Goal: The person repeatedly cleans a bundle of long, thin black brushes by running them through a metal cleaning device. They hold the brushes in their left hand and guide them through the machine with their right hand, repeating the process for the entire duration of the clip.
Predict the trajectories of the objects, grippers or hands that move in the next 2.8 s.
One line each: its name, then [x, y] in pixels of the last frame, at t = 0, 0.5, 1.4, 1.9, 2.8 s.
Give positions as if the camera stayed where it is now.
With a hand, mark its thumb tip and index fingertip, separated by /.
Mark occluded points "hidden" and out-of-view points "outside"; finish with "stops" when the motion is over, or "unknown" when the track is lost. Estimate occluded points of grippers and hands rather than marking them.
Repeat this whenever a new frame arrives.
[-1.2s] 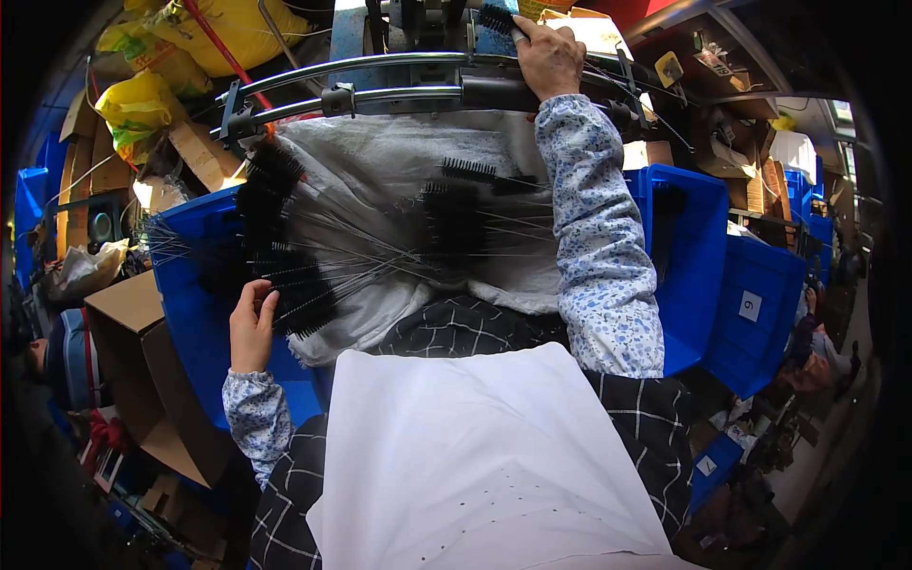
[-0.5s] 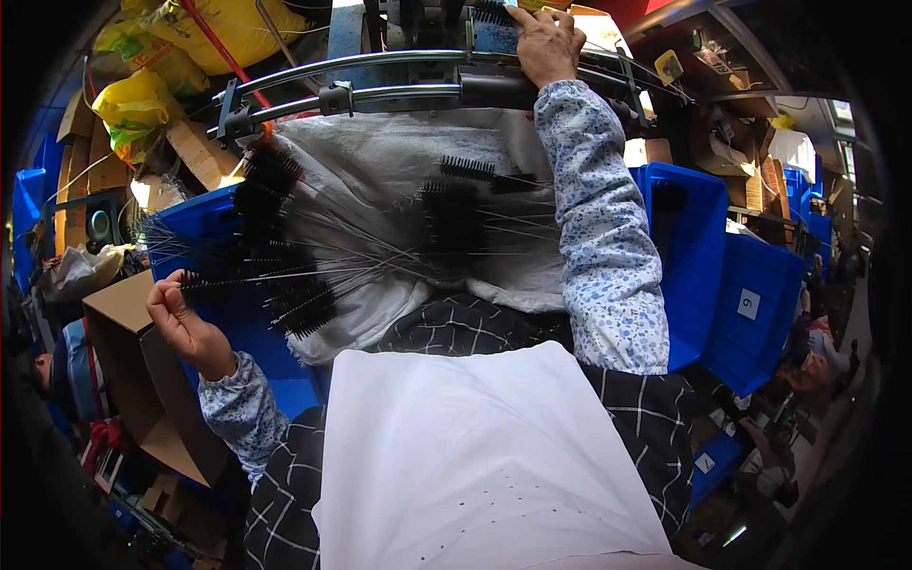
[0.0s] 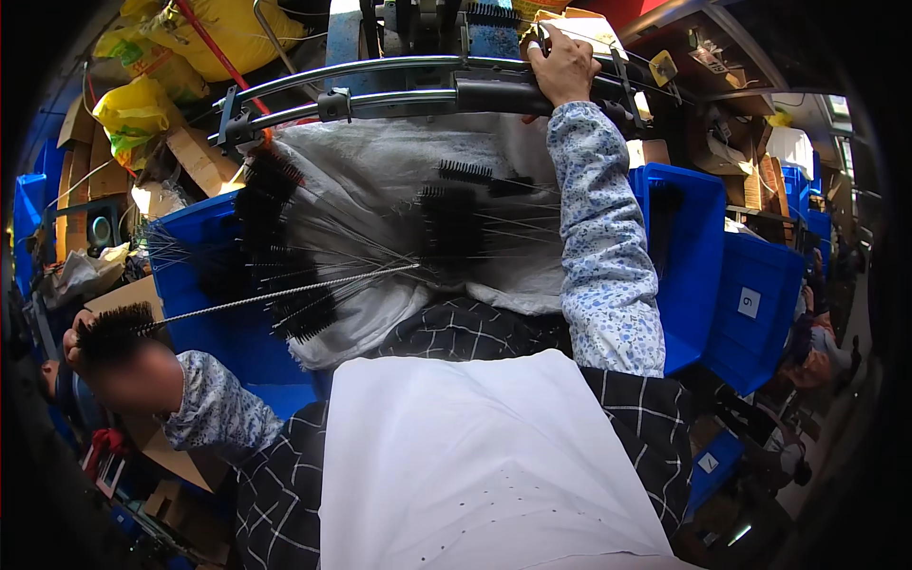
black bristle brush with long wire stem: [502, 17] [477, 11] [473, 6] [527, 13] hidden
black bristle brush with long wire stem: [150, 325] [168, 308] [188, 273] [248, 210] [503, 17]
left hand: [78, 357]/[78, 326] [102, 328]/[98, 298] [135, 270]/[112, 268] [170, 202]/[179, 183] [258, 280]/[254, 282]
right hand: [536, 46]/[552, 26] [505, 38]/[518, 14] [502, 32]/[512, 10] [582, 40]/[576, 33] [513, 26]/[514, 11]

